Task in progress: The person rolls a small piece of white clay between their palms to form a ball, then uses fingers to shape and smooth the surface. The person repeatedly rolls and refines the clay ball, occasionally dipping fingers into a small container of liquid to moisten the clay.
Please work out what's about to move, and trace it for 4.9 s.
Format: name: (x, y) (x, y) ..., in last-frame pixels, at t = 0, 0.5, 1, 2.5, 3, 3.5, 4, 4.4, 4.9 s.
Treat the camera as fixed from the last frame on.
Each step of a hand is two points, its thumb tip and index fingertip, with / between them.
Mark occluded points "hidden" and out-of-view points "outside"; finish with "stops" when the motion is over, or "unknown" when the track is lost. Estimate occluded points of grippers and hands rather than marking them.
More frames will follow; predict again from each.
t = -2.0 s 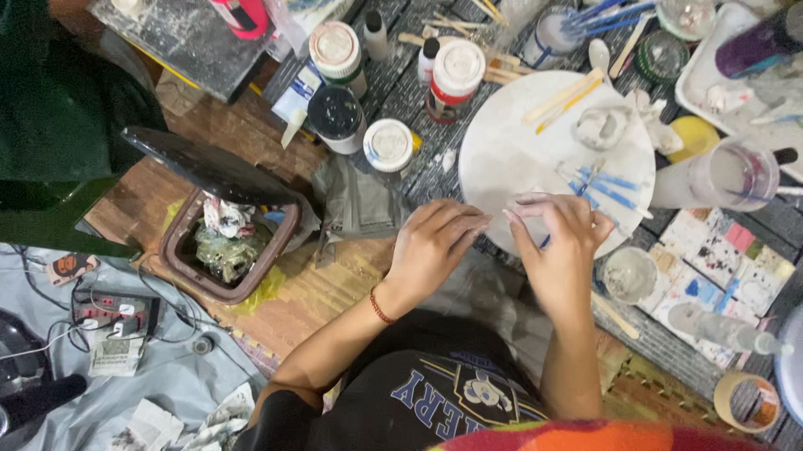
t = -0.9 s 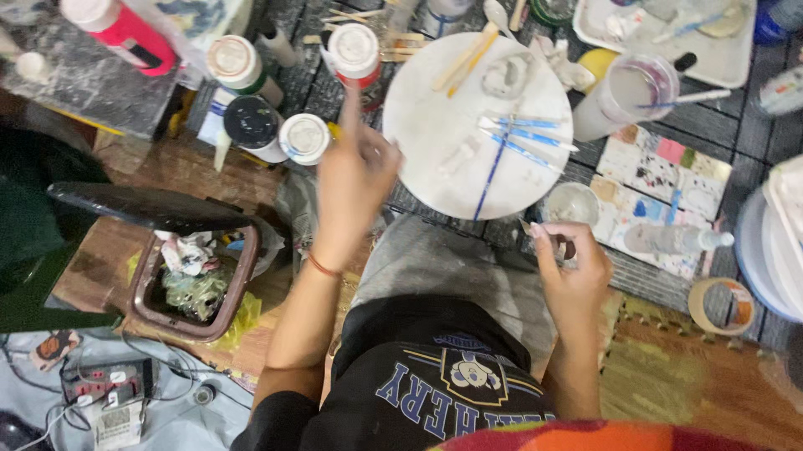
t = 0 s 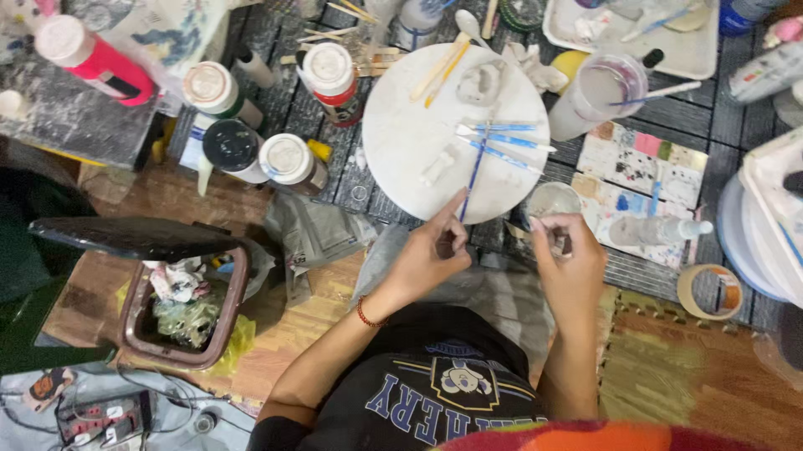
large lump of grey-white clay: (481, 83) (484, 85) (510, 61) (517, 170) (508, 179) (530, 197) (543, 191) (473, 67) (479, 50)
small white clay ball: hidden hidden hidden (601, 210) (582, 187) (592, 210) (558, 205) (596, 204) (594, 220)
left hand: (466, 259)/(467, 190) (464, 229)/(468, 190) (466, 111)/(441, 75) (531, 161)/(531, 163) (495, 145)/(517, 160) (523, 158)/(529, 173) (553, 168)/(541, 180) (494, 73)/(459, 55) (493, 57)/(479, 33)
right hand: (535, 223)/(544, 222) (484, 79)/(516, 52) (519, 58)/(545, 37) (667, 180)/(615, 219) (580, 185)/(591, 156) (605, 205)/(577, 214) (556, 199)/(554, 196) (628, 187)/(584, 188) (662, 201)/(601, 226)

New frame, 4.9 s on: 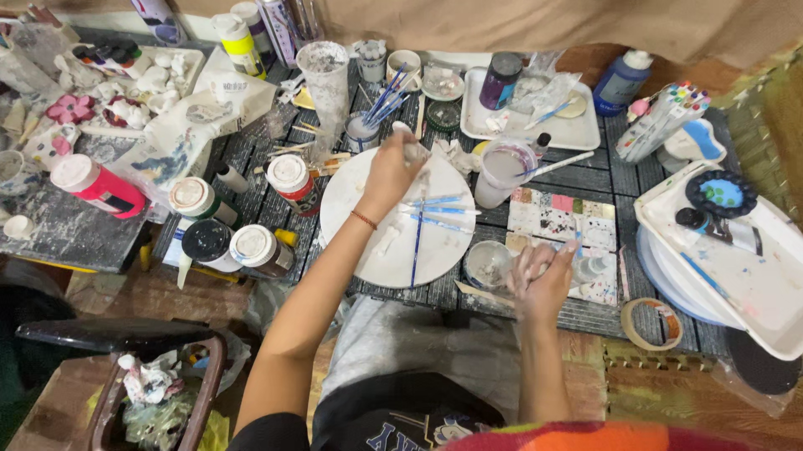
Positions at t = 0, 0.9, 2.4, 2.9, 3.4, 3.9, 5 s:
large lump of grey-white clay: (412, 153) (419, 164) (434, 177) stops
small white clay ball: (527, 269) (508, 266) hidden hidden hidden (463, 297) (505, 296)
left hand: (425, 157)/(411, 142) (430, 171)/(417, 135) (445, 230)/(474, 198) (412, 219)/(458, 189) (434, 212)/(462, 173) (417, 224)/(463, 174) (471, 277)/(493, 205)
right hand: (574, 245)/(535, 273) (524, 253)/(501, 264) (436, 295)/(451, 239) (431, 288)/(444, 228) (455, 298)/(474, 220) (465, 334)/(499, 260) (536, 301)/(594, 236)

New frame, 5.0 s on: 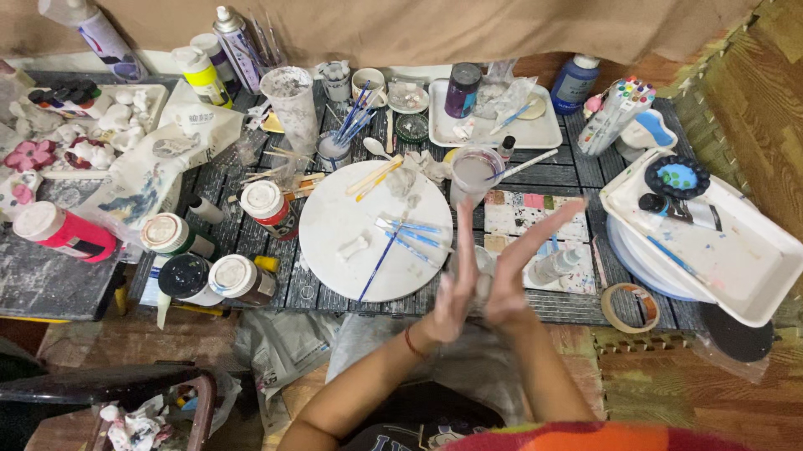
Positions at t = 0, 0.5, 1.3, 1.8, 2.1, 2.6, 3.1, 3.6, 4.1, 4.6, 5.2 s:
small white clay ball: (482, 287) (484, 294) (467, 295) (463, 281) (462, 275) (460, 265) (466, 290) (471, 282) (466, 297) (451, 289) hidden
small grey clay piece: hidden hidden hidden hidden hidden hidden hidden (445, 272) (395, 244) (349, 218) (349, 218)
left hand: (446, 272)/(461, 202) (457, 299)/(466, 219) (449, 289)/(456, 210) (452, 298)/(455, 215) (447, 248)/(465, 204) (433, 232)/(453, 251) (466, 282)/(468, 290) (437, 269)/(441, 274) (362, 223)/(350, 208) (455, 269)/(468, 242) (411, 264)/(462, 230)
right hand: (512, 289)/(558, 222) (524, 279)/(555, 203) (508, 306)/(551, 217) (523, 262)/(543, 186) (454, 279)/(504, 240) (479, 294)/(516, 266) (472, 305)/(476, 298) (489, 282)/(475, 275) (474, 281)/(458, 287) (467, 290)/(466, 228) (442, 298)/(444, 237)

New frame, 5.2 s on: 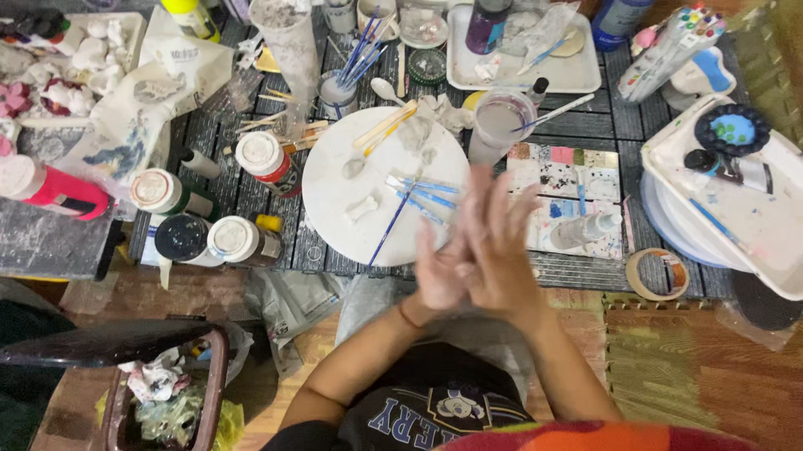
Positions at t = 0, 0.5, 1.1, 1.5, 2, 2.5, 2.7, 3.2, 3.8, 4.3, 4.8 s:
small white clay ball: hidden hidden hidden (507, 272) hidden hidden hidden hidden (490, 272) (502, 266) (486, 264)
left hand: (422, 220)/(480, 181) (429, 214)/(445, 159) (469, 251)/(483, 177) (476, 254)/(492, 175) (477, 267)/(492, 183) (472, 244)/(503, 182) (468, 236)/(491, 179) (468, 299)/(501, 238) (488, 218)/(532, 198) (501, 276)/(515, 272) (486, 213)/(516, 200)
right hand: (456, 264)/(462, 193) (461, 306)/(497, 233) (518, 271)/(582, 201) (475, 242)/(533, 192) (488, 265)/(549, 212) (495, 284)/(545, 224) (486, 299)/(519, 232) (498, 310)/(516, 227) (484, 283)/(498, 266) (500, 277)/(509, 254) (484, 274)/(503, 210)

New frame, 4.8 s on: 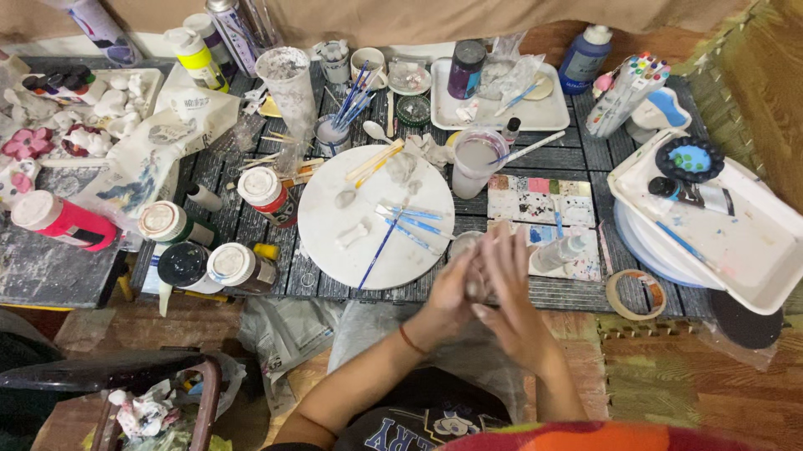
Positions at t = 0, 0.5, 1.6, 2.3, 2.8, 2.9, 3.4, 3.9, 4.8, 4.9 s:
small white clay ball: (477, 288) hidden (475, 289) hidden hidden hidden hidden hidden (481, 305) (478, 302)
left hand: (475, 241)/(504, 228) (455, 282)/(473, 208) (434, 283)/(456, 212) (439, 287)/(455, 211) (426, 253)/(477, 219) (449, 239)/(494, 221) (447, 253)/(498, 234) (426, 254)/(476, 235) (467, 274)/(504, 272) (464, 268)/(504, 265)
right hand: (474, 297)/(489, 235) (460, 286)/(510, 216) (482, 295)/(536, 240) (471, 304)/(528, 236) (481, 274)/(527, 214) (452, 290)/(488, 227) (459, 317)/(467, 245) (456, 326)/(451, 257) (488, 258)/(487, 193) (497, 254)/(479, 198)

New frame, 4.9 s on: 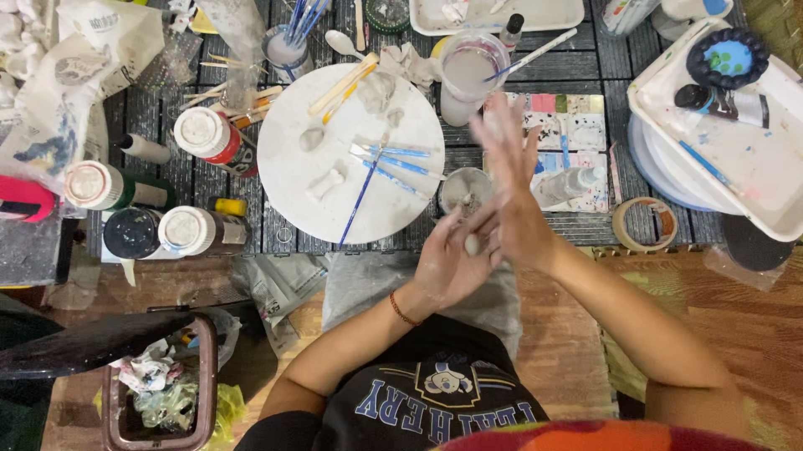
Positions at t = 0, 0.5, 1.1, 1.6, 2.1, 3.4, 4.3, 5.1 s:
small white clay ball: (473, 244) hidden hidden hidden hidden hidden hidden (454, 243)
left hand: (456, 206)/(502, 200) (423, 198)/(476, 171) (404, 200)/(434, 150) (407, 205)/(443, 152) (416, 196)/(464, 143) (427, 196)/(449, 152) (405, 210)/(452, 163) (433, 192)/(491, 176)
right hand: (495, 203)/(472, 125) (433, 265)/(443, 176) (411, 277)/(409, 198) (432, 257)/(427, 179) (405, 288)/(405, 214) (423, 248)/(434, 172) (446, 272)/(447, 175) (450, 264)/(447, 226)

